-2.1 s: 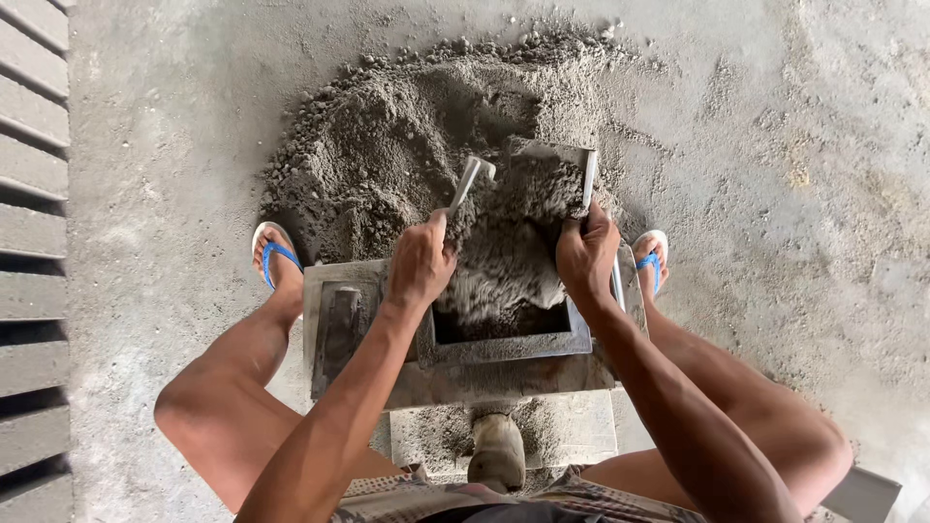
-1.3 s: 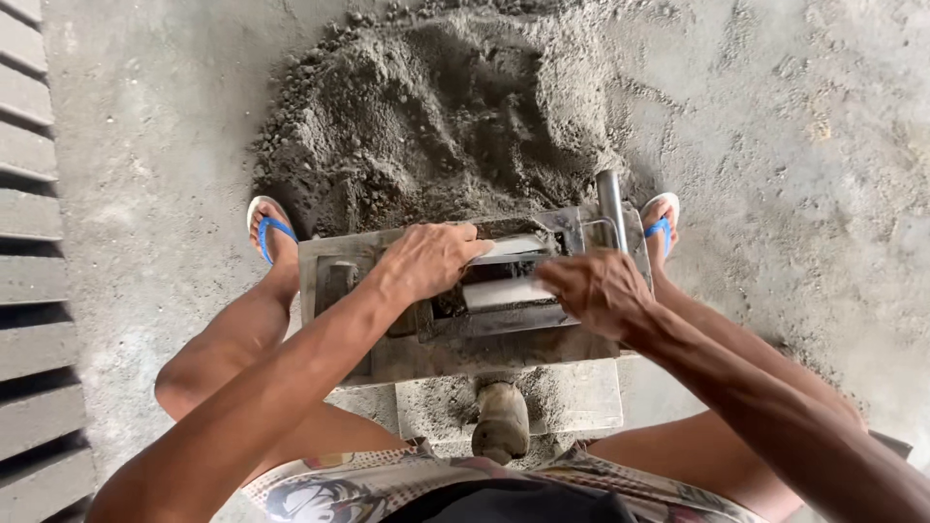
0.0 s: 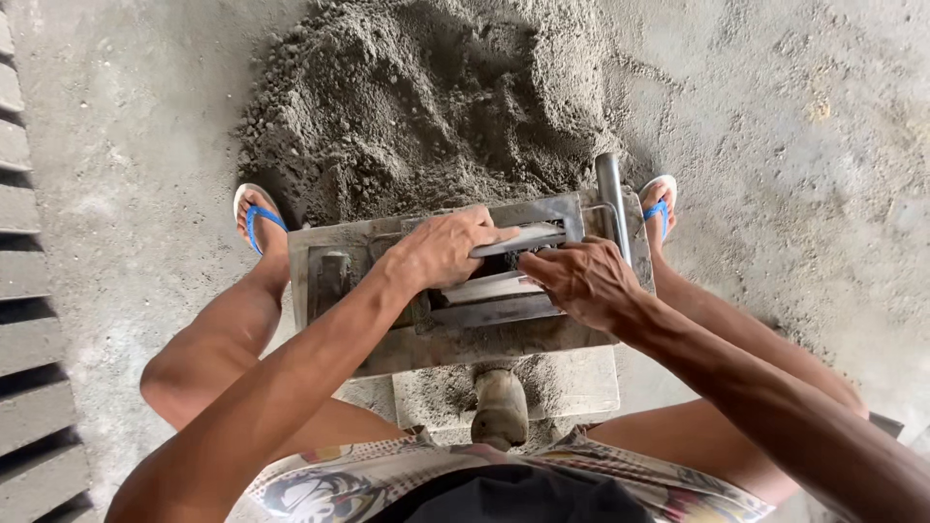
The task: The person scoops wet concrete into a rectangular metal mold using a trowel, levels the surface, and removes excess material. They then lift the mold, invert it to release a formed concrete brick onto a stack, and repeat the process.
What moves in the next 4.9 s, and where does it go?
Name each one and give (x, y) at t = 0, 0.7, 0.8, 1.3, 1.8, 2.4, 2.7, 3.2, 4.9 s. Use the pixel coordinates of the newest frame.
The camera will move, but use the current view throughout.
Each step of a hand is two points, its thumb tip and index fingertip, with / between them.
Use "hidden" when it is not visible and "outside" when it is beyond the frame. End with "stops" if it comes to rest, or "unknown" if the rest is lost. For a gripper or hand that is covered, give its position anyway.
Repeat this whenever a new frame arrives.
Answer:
small metal scraper plate: (516, 240) (402, 165) (436, 147) (461, 141) stops
wide metal scraper plate: (491, 288) (574, 149) (553, 121) (516, 115) stops
wooden tamper block: hidden hidden hidden hidden (263, 461) (294, 432) (212, 403) (476, 254) (489, 267)
steel pipe: (613, 208) (613, 208) (613, 208) (613, 208) (613, 208) (613, 208) (613, 208) (613, 208) (544, 327)
left hand: (479, 261)/(504, 247) (395, 158)/(389, 133) (440, 136)/(434, 123) (376, 255)/(386, 253) (227, 261)/(227, 268) (294, 424)/(267, 430) (205, 401)/(191, 391) (515, 278)/(486, 234) (462, 318)/(452, 240)
right hand: (544, 284)/(535, 283) (580, 147)/(598, 157) (557, 120)/(562, 127) (611, 232)/(607, 224) (432, 152)/(450, 168) (247, 393)/(261, 392) (133, 353)/(103, 329) (617, 204)/(632, 213) (531, 290)/(543, 304)

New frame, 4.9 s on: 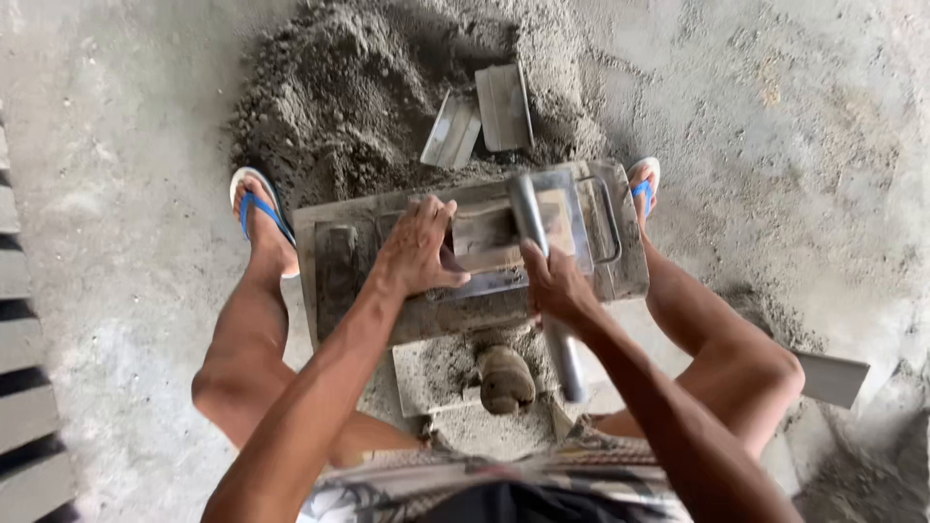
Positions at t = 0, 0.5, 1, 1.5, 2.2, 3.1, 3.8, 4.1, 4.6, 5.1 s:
wooden tamper block: (491, 235) (483, 248) (484, 243) (494, 248) (438, 212) (281, 426) stops
steel pipe: (546, 286) (557, 272) (571, 227) (617, 256) (584, 233) stops
long metal scraper plate: (830, 378) (830, 378) (830, 378) (830, 378) (830, 378) (830, 378) (830, 378) (830, 378) (801, 454) (872, 446)
left hand: (465, 291)/(453, 217) (467, 298)/(452, 223) (477, 293)/(453, 218) (523, 276)/(513, 213) (448, 254)/(433, 198) (208, 365)/(170, 355) (529, 302)/(508, 257) (728, 238)/(724, 188) (850, 346)/(821, 329) (844, 313)/(811, 297)
right hand: (533, 250)/(543, 268) (540, 247)/(530, 279) (552, 254)/(540, 274) (605, 224)/(612, 252) (473, 226)/(467, 182) (164, 399)/(148, 375) (518, 272)/(509, 229) (793, 291)/(794, 285) (810, 482)/(810, 484) (848, 447)/(852, 447)

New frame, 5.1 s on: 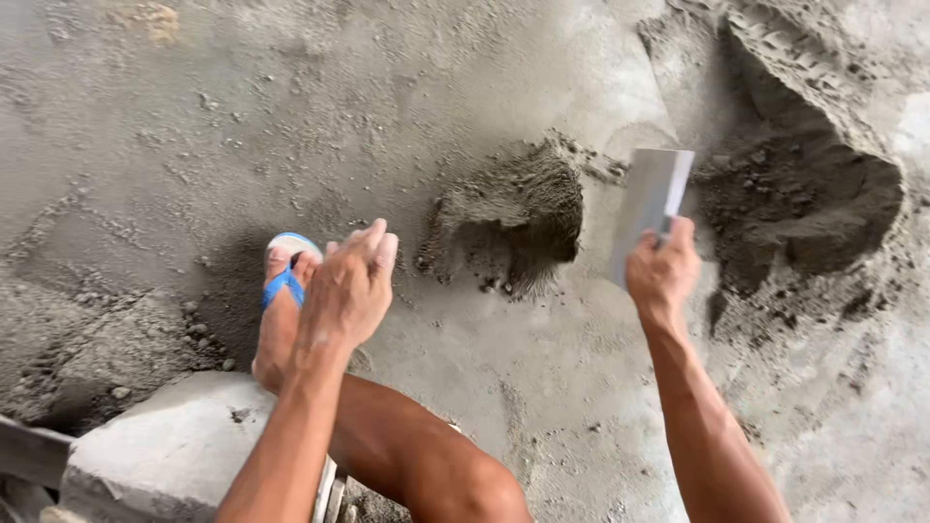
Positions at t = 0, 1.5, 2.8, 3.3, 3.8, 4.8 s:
long metal scraper plate: (650, 215) (580, 255) outside outside outside outside
left hand: (394, 239)/(381, 225) (444, 262)/(436, 244) outside outside outside outside
right hand: (634, 247)/(639, 235) (582, 289)/(591, 274) outside outside outside outside

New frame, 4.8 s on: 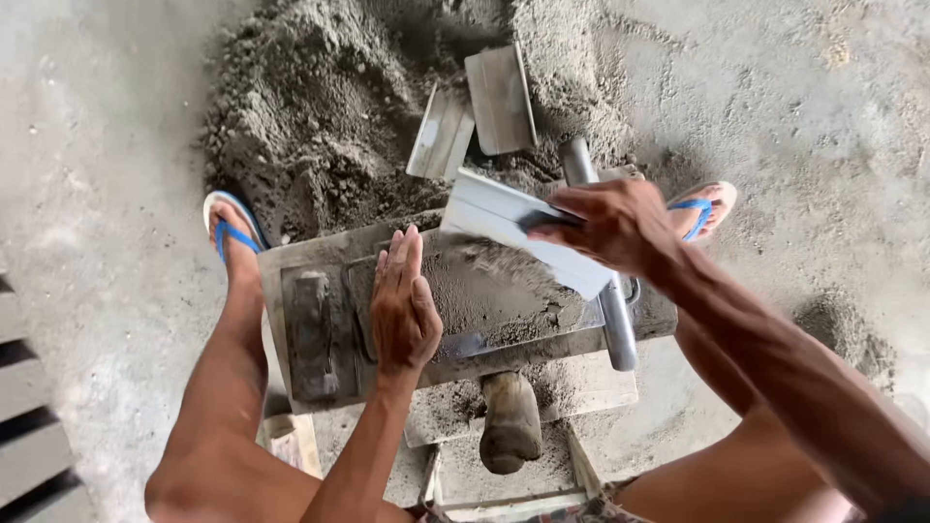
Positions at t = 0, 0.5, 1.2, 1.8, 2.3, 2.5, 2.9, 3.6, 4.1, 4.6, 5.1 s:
long metal scraper plate: (526, 232) (598, 256) (465, 231) outside (755, 262) (675, 239) (687, 227) (791, 200) (925, 388) (873, 388) (873, 388)
left hand: (421, 286)/(423, 241) (427, 292)/(413, 252) (290, 288)/(358, 207) outside (762, 162)/(775, 142) (676, 126)/(687, 107) (656, 106)/(663, 87) (803, 182)/(818, 162) outside/(927, 359) (854, 336)/(859, 325) (485, 297)/(488, 260)
right hand: (559, 227)/(578, 220) (609, 284)/(623, 262) (487, 295)/(490, 269) (926, 410)/outside (763, 296)/(786, 296) (680, 262)/(697, 259) (679, 252)/(694, 246) (798, 221)/(803, 224) (890, 421)/outside (877, 369)/(858, 358) (530, 307)/(502, 287)

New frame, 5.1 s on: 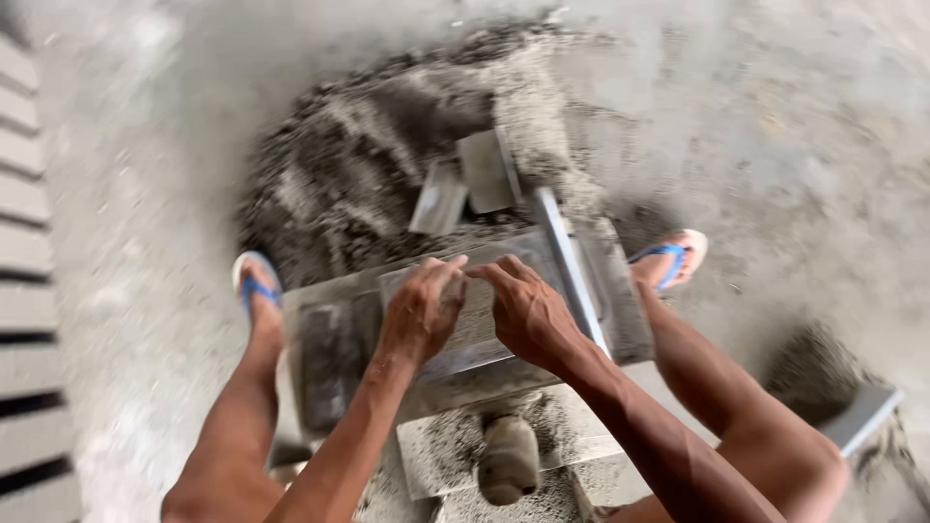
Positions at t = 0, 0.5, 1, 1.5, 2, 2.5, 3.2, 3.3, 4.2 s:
steel pipe: (571, 273) (571, 273) (571, 273) (569, 277) (571, 277) (594, 307) (507, 335) (504, 343) (506, 343)
dark press plate with handle: (333, 360) (331, 351) (403, 311) (482, 297) (477, 299) (481, 292) (473, 294) (472, 302) (467, 301)
left hand: (461, 293)/(465, 268) (344, 332)/(311, 353) (420, 329)/(384, 302) (512, 322)/(490, 288) (510, 320)/(490, 284) (523, 312)/(499, 261) (468, 357)/(432, 285) (467, 360)/(434, 288) (458, 354)/(428, 288)
right hand: (497, 301)/(474, 284) (442, 338)/(438, 339) (637, 317)/(624, 325) (598, 294)/(596, 302) (601, 303)/(596, 301) (578, 289)/(582, 276) (479, 318)/(486, 346) (474, 317)/(484, 347) (478, 311)/(483, 349)

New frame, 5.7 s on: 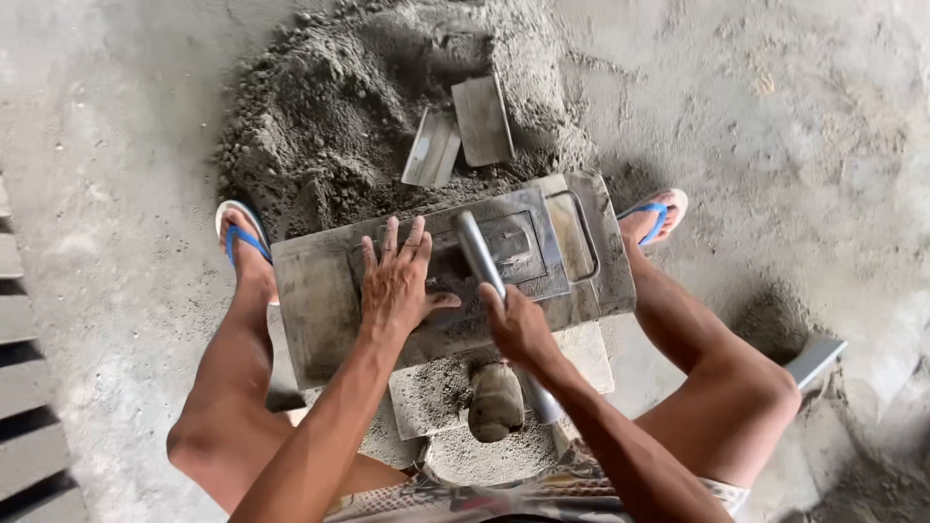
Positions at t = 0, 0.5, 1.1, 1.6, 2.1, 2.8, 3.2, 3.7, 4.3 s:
rectangular metal brick mold: (465, 259) (475, 269) (477, 303) (456, 214) (518, 432) (499, 388) (498, 374) stops
steel pipe: (507, 315) (613, 246) (588, 221) stops
dark press plate with handle: (472, 257) (473, 264) (476, 303) (454, 209) (518, 441) (518, 478) (519, 430) (523, 431) (315, 311)
left hand: (463, 306)/(427, 237) (357, 247)/(353, 250) (364, 288)/(372, 295) (356, 171)/(359, 187) (402, 399)/(411, 405) (417, 386)/(416, 387) (546, 479)/(517, 426) (545, 469)/(524, 422) (348, 307)/(307, 306)
right hand: (480, 290)/(491, 316) (592, 239)/(614, 252) (558, 224)/(554, 226) (562, 162)/(555, 178) (632, 365)/(617, 379) (584, 360)/(582, 359) (598, 453)/(590, 419) (595, 462)/(596, 412) (320, 282)/(310, 267)

